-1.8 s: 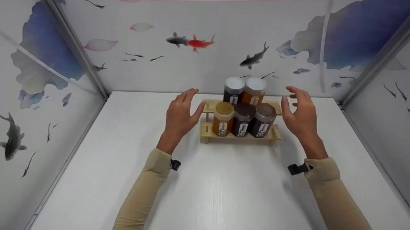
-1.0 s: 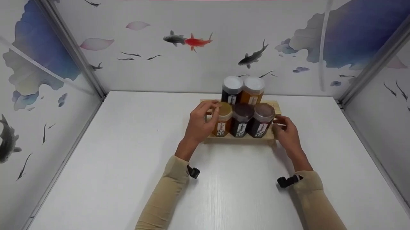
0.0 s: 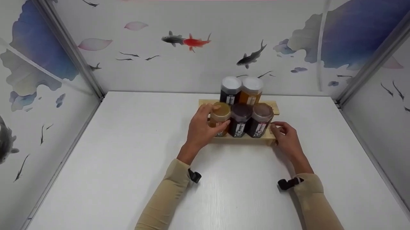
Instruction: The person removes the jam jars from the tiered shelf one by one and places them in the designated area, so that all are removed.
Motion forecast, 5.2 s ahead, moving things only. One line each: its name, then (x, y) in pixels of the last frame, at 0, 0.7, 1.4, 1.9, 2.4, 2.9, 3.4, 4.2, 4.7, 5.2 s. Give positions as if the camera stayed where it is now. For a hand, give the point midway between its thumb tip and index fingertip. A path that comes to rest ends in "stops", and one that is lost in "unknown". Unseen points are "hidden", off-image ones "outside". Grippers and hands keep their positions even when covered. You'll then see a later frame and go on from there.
yellow jam jar with clear top: (220, 119) (202, 106) (183, 102) (187, 113) stops
left hand: (227, 115) (208, 102) (189, 97) (192, 107) (192, 108) (191, 107) (191, 102) (236, 112) (243, 118) (245, 122)

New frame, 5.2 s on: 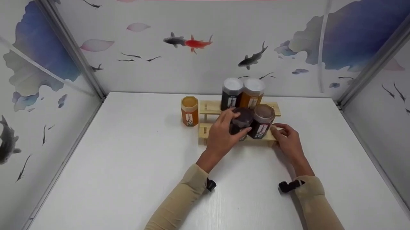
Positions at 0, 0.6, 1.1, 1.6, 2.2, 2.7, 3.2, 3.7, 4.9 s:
dark purple jam jar: (240, 124) (237, 124) (217, 112) (186, 100) (168, 103) (172, 112) stops
left hand: (247, 123) (242, 121) (222, 108) (191, 96) (172, 98) (176, 107) (176, 106) (174, 105) (241, 112)

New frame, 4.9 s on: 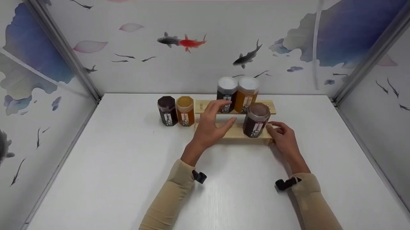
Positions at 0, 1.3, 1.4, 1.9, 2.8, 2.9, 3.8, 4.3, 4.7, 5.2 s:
reddish-brown jam jar: (256, 121) (257, 123) (257, 124) (251, 121) (194, 105) (184, 103) (146, 107) (150, 113) stops
left hand: (236, 111) (262, 124) (262, 125) (257, 121) (199, 102) (188, 100) (148, 102) (152, 109) stops

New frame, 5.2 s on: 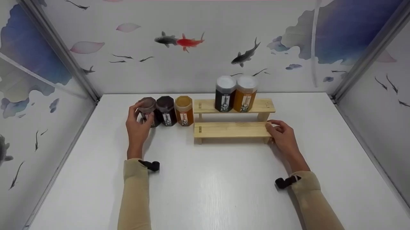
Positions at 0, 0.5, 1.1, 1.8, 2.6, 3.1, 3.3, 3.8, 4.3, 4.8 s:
black jam jar with white lid: (225, 94) (225, 94) (225, 94) (225, 93) (210, 102) (190, 104) (184, 107) (184, 120) (185, 127) (185, 125)
left hand: (152, 108) (162, 97) (211, 100) (228, 91) (214, 100) (193, 101) (187, 104) (188, 117) (188, 125) (188, 124)

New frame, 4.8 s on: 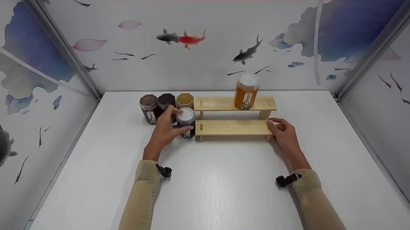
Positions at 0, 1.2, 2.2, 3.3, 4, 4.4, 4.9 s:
orange jam jar with white lid: (246, 91) (246, 91) (246, 92) (235, 98) (202, 101) (182, 98) (164, 103)
left hand: (190, 121) (206, 109) (247, 96) (238, 99) (205, 101) (185, 96) (166, 99)

